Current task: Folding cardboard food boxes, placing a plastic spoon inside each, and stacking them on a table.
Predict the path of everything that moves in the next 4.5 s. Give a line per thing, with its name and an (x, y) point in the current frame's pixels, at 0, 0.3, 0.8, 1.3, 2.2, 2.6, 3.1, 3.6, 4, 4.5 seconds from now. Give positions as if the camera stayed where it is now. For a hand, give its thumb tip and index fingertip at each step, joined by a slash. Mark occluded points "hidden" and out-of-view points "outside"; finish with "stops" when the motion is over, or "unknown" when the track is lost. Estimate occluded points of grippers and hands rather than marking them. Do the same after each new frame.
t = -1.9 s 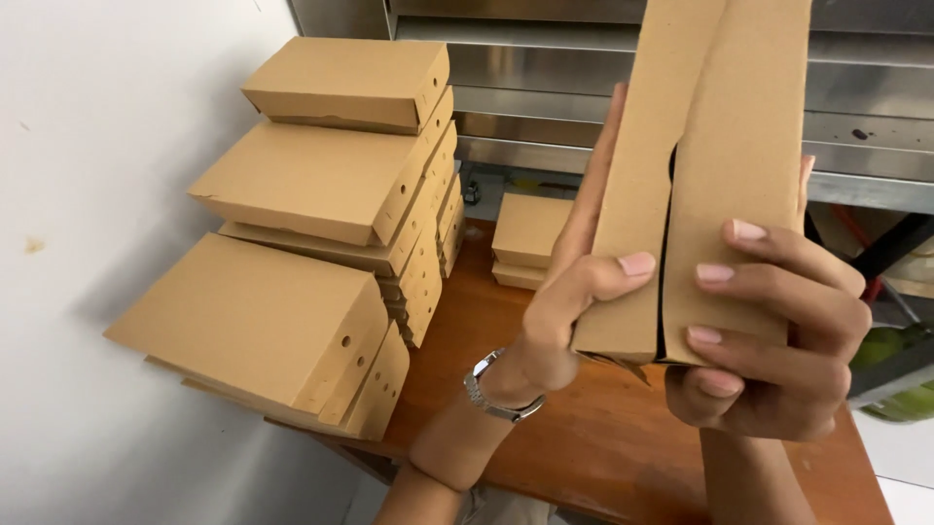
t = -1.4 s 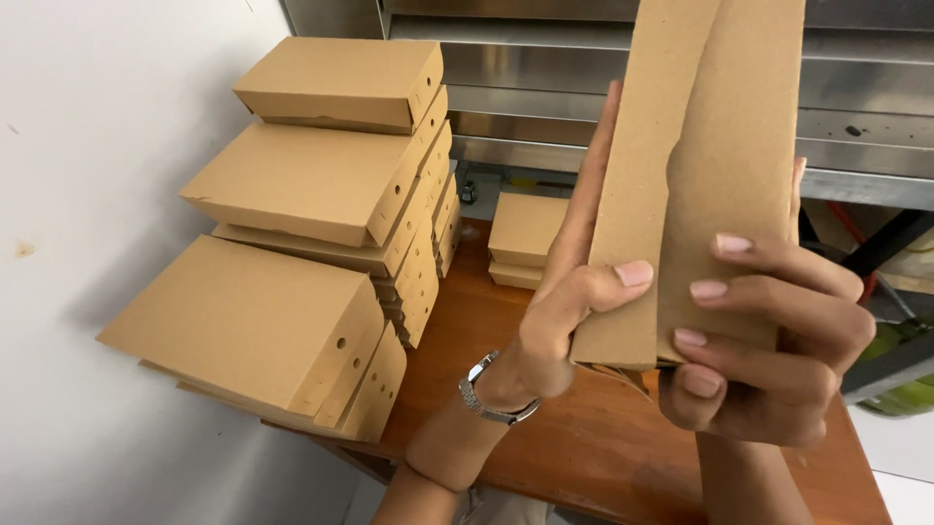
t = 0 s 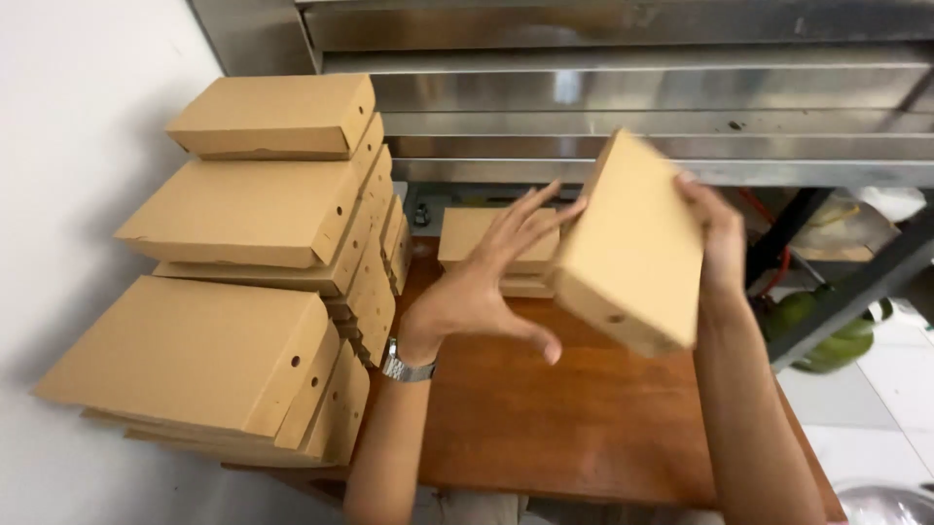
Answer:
brown cardboard food box: (630, 245) (606, 312) (567, 293) (589, 282) (509, 339) (490, 320) (555, 288) (568, 308) (557, 288) (661, 251)
left hand: (557, 358)/(573, 204) (581, 332)/(575, 276) (549, 314)/(490, 253) (528, 302)/(517, 269) (451, 299)/(458, 257) (428, 314)/(427, 250) (488, 312)/(478, 242) (564, 329)/(525, 269) (504, 261)/(484, 244) (490, 265)/(471, 237)
right hand: (679, 181)/(668, 188) (606, 238)/(568, 260) (661, 258)/(616, 244) (672, 273)/(683, 275) (562, 423)/(577, 368) (567, 385)/(580, 346) (617, 281)/(601, 274) (597, 302)/(573, 311) (641, 271)/(629, 254) (730, 258)/(733, 255)

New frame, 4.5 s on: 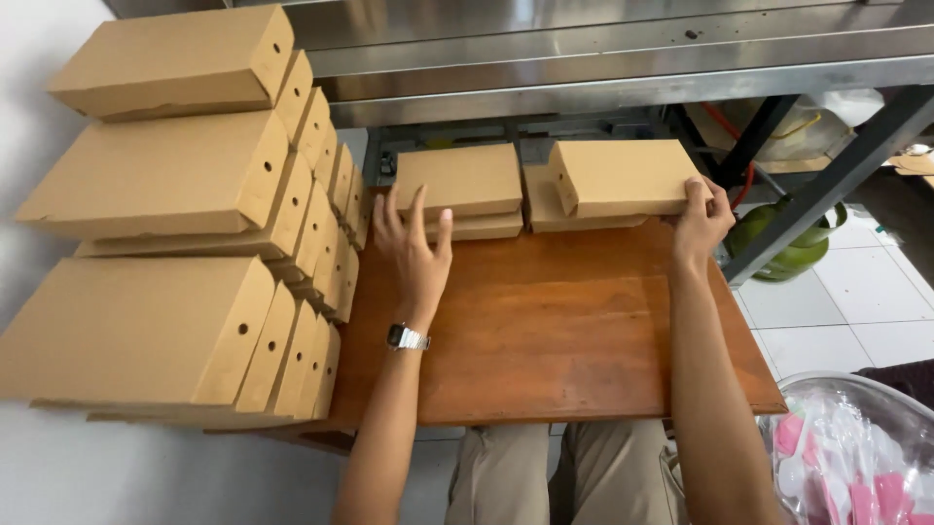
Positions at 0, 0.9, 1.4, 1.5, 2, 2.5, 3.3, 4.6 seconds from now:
brown cardboard food box: (625, 178) (602, 173) stops
brown cardboard food box: (134, 330) (134, 330) (134, 330) (134, 330) (148, 334) (136, 344) (530, 247) (552, 233)
left hand: (448, 212)/(425, 184) (428, 221)/(430, 202) (461, 250)/(468, 233) (466, 286)/(469, 270) (238, 401)/(155, 378) (215, 416)/(130, 430) (549, 384)/(551, 333) (488, 225)/(517, 228)
right hand: (692, 179)/(695, 175) (633, 184)/(666, 178) (659, 202)/(672, 184) (650, 210)/(661, 189) (641, 200)/(635, 216) (644, 207)/(643, 196) (558, 251)/(539, 227) (548, 264)/(590, 193)

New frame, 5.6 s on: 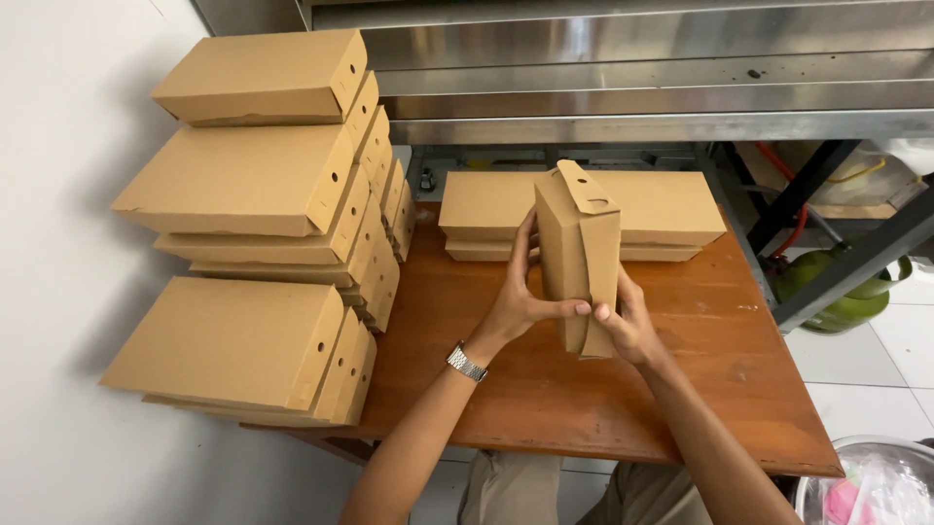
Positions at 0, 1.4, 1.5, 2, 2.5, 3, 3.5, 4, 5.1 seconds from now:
brown cardboard food box: (579, 255) (604, 309) (600, 317) (570, 341) (590, 297) (590, 299) (586, 299) (597, 299) (597, 300)
wrapped plastic spoon with pink napkin: hidden hidden hidden hidden hidden outside outside (677, 342) (571, 364)
left hand: (591, 322)/(536, 207) (463, 282)/(523, 259) (433, 233)/(528, 225) (555, 283)/(549, 224) (562, 257)/(555, 234) (560, 264)/(562, 244) (542, 260)/(537, 238) (539, 244)/(532, 229) (530, 241)/(533, 227)
right hand: (595, 307)/(584, 254) (689, 271)/(678, 237) (678, 277)/(665, 246) (693, 251)/(644, 225) outside outside outside (679, 347)/(700, 333) (687, 291)/(714, 276)

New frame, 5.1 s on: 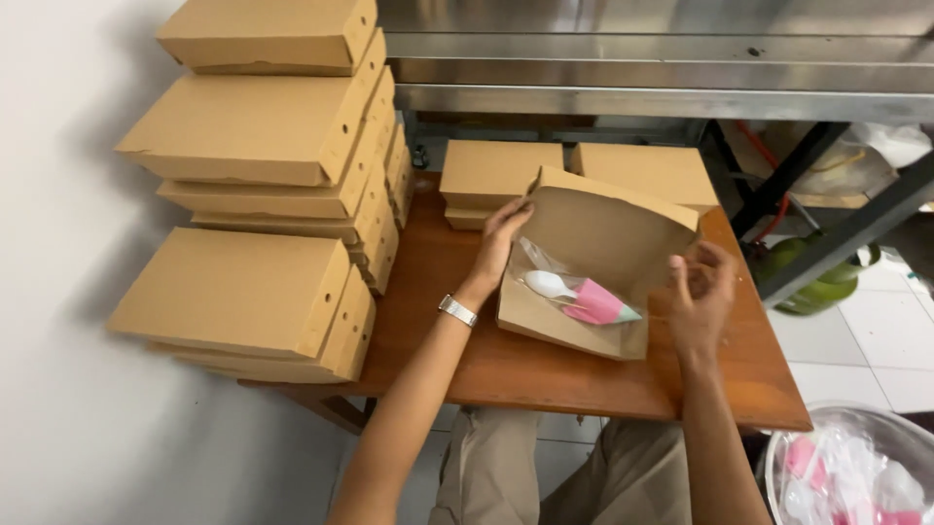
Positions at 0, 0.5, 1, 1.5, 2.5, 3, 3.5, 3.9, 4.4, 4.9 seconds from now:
brown cardboard food box: (595, 265) (568, 282) (562, 288) (560, 301) (661, 162) (616, 136) (581, 193) (572, 247) (554, 262) (550, 250)
left hand: (532, 206)/(535, 194) (501, 244)/(489, 238) (489, 255)/(493, 256) (475, 293)/(507, 256) (646, 127)/(659, 19) (591, 87)/(611, 10) (551, 141)/(568, 87) (560, 182)/(567, 157) (529, 189)/(548, 161) (565, 234)/(547, 162)
right hand: (681, 258)/(707, 244) (634, 276)/(643, 272) (635, 278)/(636, 281) (639, 301)/(622, 276) (730, 122)/(731, 50) (667, 89)/(669, 62) (610, 127)/(604, 111) (600, 183)/(585, 167) (572, 198)/(563, 188) (599, 199)/(582, 172)

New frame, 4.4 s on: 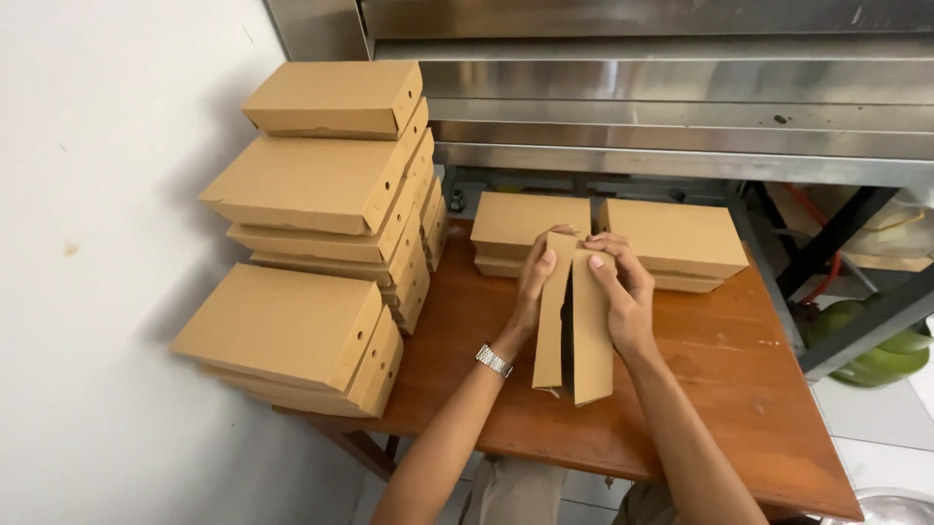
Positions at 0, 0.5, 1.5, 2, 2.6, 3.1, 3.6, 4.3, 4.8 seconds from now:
brown cardboard food box: (575, 318) (572, 306) (566, 253) (568, 255) (572, 252) (583, 258) (573, 267) (626, 257) (630, 274)
left hand: (552, 248)/(572, 222) (588, 291)/(573, 221) (538, 270)/(561, 257) (538, 273)/(559, 257) (549, 275)/(551, 206) (556, 262)/(570, 211) (522, 260)/(559, 239) (575, 283)/(583, 242) (584, 277)/(583, 233)
right hand: (594, 258)/(586, 248) (620, 260)/(605, 234) (560, 315)/(556, 302) (563, 310)/(563, 300) (578, 312)/(610, 227) (604, 279)/(621, 215) (605, 249)/(637, 217) (635, 245)/(602, 224) (664, 242)/(630, 217)

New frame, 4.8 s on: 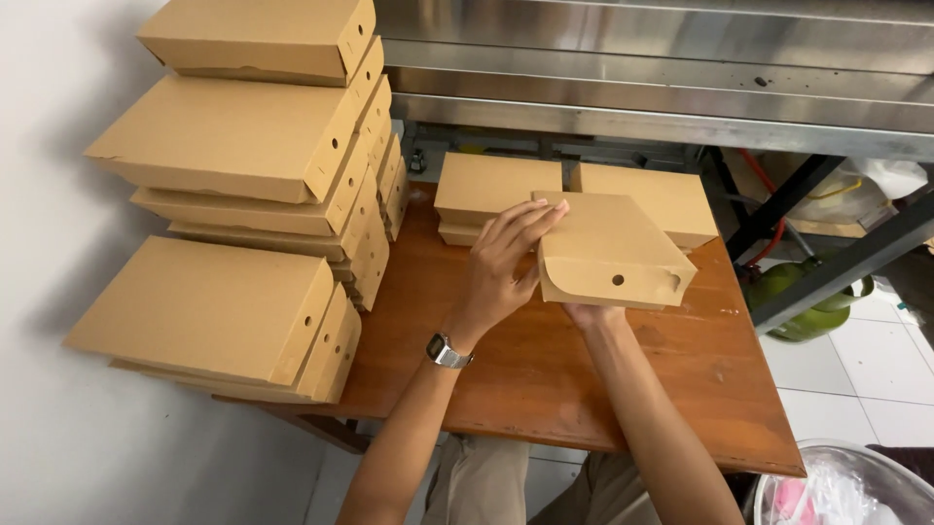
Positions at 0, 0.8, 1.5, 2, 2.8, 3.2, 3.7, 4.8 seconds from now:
brown cardboard food box: (610, 252) (577, 231) (584, 231) (587, 230) (545, 214) (551, 194) (548, 196) (600, 238)
left hand: (562, 256)/(565, 208) (543, 248)/(541, 248) (547, 253)/(528, 244) (546, 256)/(536, 247) (530, 256)/(513, 231) (524, 214)/(509, 189) (531, 214)/(513, 184) (570, 266)/(573, 258)
right hand: (646, 217)/(610, 188) (655, 233)/(632, 202) (669, 224)/(641, 192) (668, 228)/(639, 195) (627, 215)/(578, 205) (647, 205)/(608, 206) (639, 210)/(593, 203) (657, 229)/(619, 201)

